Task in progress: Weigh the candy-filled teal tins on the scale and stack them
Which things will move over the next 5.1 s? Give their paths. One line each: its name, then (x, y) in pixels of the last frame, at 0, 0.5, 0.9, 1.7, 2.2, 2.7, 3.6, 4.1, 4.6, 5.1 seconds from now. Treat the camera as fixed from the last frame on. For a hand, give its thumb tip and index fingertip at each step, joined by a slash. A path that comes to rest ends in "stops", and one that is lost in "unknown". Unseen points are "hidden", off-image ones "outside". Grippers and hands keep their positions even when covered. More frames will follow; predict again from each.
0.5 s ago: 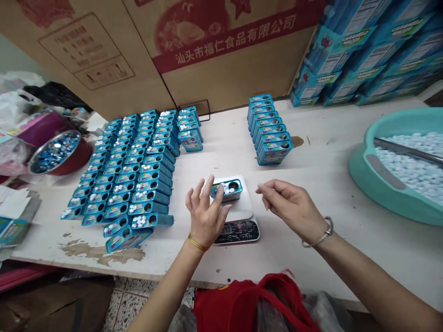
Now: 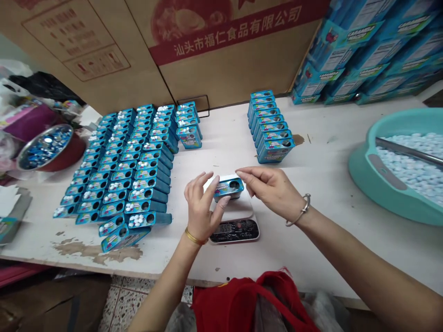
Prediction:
teal candy tin: (228, 188) (229, 189) (286, 165) (279, 158) stops
teal candy tin: (190, 136) (190, 136) (190, 136) (192, 135) (232, 190) (227, 192) (227, 192) (227, 190) (225, 195) (226, 196)
handful of white candies: hidden (293, 198) (311, 222) (307, 224) (305, 224) (298, 237) (265, 223) (248, 215) (249, 211) (254, 210)
left hand: (226, 197)/(222, 179) (235, 201)/(229, 177) (289, 173)/(287, 158) (193, 138)/(194, 136) (239, 194)/(235, 191) (198, 212)/(194, 214) (198, 212)/(198, 213) (230, 203)/(223, 180) (224, 207)/(236, 207) (227, 203)/(222, 191)
right hand: (236, 175)/(231, 179) (281, 180)/(271, 182) (305, 202)/(292, 208) (295, 206)/(289, 212) (297, 223)/(294, 217) (289, 236)/(285, 236) (231, 184)/(233, 188) (251, 196)/(244, 207) (246, 197)/(243, 200) (251, 200)/(247, 203)

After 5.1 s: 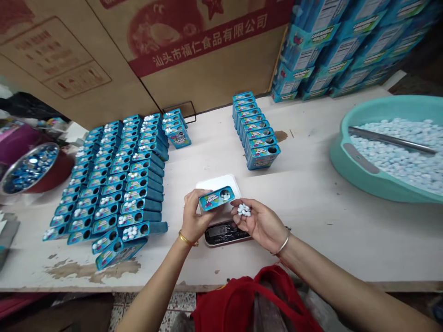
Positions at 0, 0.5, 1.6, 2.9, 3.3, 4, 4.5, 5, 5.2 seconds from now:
teal candy tin: (217, 199) (217, 194) (217, 194) (217, 194) (217, 194) (217, 194) (217, 194) (218, 192) (245, 175)
handful of white candies: (244, 210) (261, 229) (261, 239) (267, 243) (271, 240) (285, 274) (278, 264) (277, 252) (278, 243)
left hand: (218, 207)/(212, 195) (230, 230)/(226, 212) (258, 245)/(260, 245) (236, 208)/(238, 208) (231, 212)/(235, 204) (277, 268)/(277, 264) (218, 213)/(209, 194) (225, 200)/(220, 182) (252, 183)/(250, 166)
right hand: (240, 200)/(237, 204) (259, 219)/(252, 216) (260, 231)/(252, 221) (261, 230)/(251, 224) (268, 224)/(255, 219) (269, 254)/(265, 253) (267, 246)/(258, 243) (267, 235)/(259, 234) (269, 228)/(262, 228)

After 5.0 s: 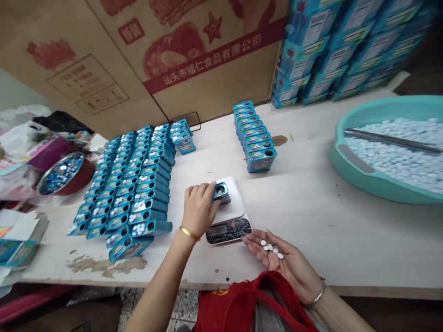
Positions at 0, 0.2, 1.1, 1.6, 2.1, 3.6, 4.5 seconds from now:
teal candy tin: (218, 193) (242, 177) (264, 167) stops
teal candy tin: (184, 144) (184, 144) (180, 141) (221, 193) (215, 205) (216, 193) (216, 193)
handful of white candies: (271, 249) (272, 241) (282, 249) (288, 253) (273, 276) (228, 216) (234, 219)
left hand: (222, 199)/(218, 183) (246, 183)/(245, 168) (184, 144)/(184, 141) (224, 196)/(222, 191) (203, 253)/(202, 249) (213, 202)/(217, 191) (196, 185)/(198, 181)

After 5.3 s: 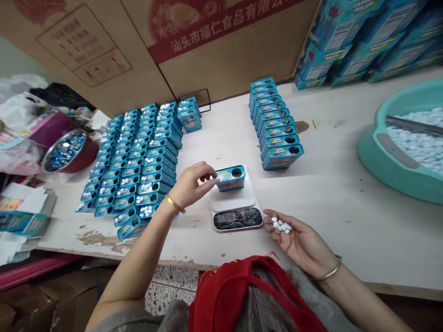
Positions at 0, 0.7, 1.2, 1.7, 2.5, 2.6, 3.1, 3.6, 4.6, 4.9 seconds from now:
teal candy tin: (230, 178) (232, 173) (287, 159) (287, 164) stops
teal candy tin: (190, 119) (190, 119) (190, 119) (187, 117) (232, 175) (227, 178) stops
handful of white candies: (281, 225) (280, 217) (298, 213) (295, 215) (289, 231) (285, 239) (284, 247) (264, 209) hidden hidden
left hand: (218, 180)/(217, 180) (240, 180)/(240, 165) (292, 168)/(297, 151) (190, 117)/(191, 115) (250, 190)/(245, 178) (277, 238)/(276, 226) (275, 245)/(272, 241) (254, 200)/(258, 199) (299, 253)/(295, 251) (297, 253)/(293, 252)
right hand: (276, 216)/(267, 210) (275, 208)/(267, 204) (293, 204)/(288, 200) (285, 208)/(285, 202) (283, 220)/(272, 217) (281, 220)/(272, 219) (273, 230)/(269, 227) (263, 197)/(255, 192) (285, 236)/(285, 230) (284, 236)/(282, 230)

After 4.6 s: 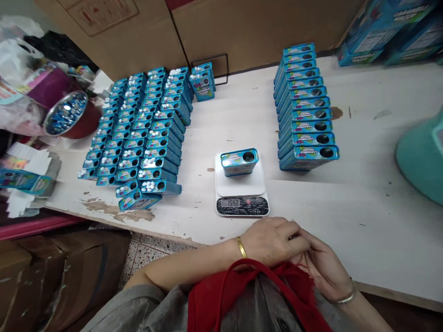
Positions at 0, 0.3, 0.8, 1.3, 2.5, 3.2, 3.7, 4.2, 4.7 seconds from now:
teal candy tin: (239, 162) (239, 162) (239, 162) (285, 167) (315, 167) stops
teal candy tin: (203, 86) (203, 86) (203, 86) (203, 86) (214, 94) (238, 167) stops
handful of white candies: hidden hidden (290, 230) (303, 220) (301, 200) (297, 233) (284, 223) (272, 214) (261, 205)
left hand: (303, 247)/(297, 243) (300, 246)/(295, 244) (295, 225)/(293, 217) (284, 175)/(288, 155) (219, 95)/(214, 95) (286, 232)/(290, 219) (297, 256)/(294, 249) (290, 252)/(284, 245) (238, 181)/(219, 147)
right hand: (290, 228)/(292, 222) (289, 228)/(288, 222) (283, 216)/(281, 210) (299, 205)/(290, 203) (296, 190)/(292, 185) (293, 212)/(287, 210) (288, 234)/(278, 227) (282, 232)/(274, 227) (261, 192)/(253, 189)

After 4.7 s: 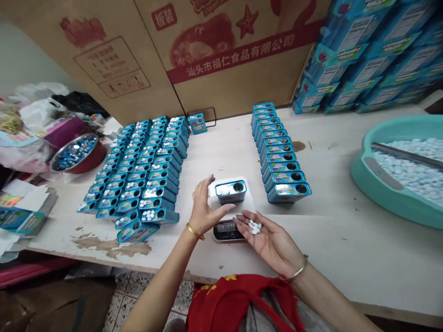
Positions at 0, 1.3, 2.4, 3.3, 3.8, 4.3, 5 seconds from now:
handful of white candies: (254, 226) (261, 218) hidden hidden hidden hidden hidden
left hand: (232, 204)/(215, 177) (230, 211)/(241, 210) (197, 200)/(196, 192) (200, 208)/(201, 205) (202, 208)/(203, 206) stops
right hand: (253, 213)/(246, 211) (257, 204)/(252, 197) (262, 210)/(256, 208) (233, 182)/(232, 180) (232, 182)/(229, 178) (246, 181)/(249, 183) (230, 181)/(226, 172)

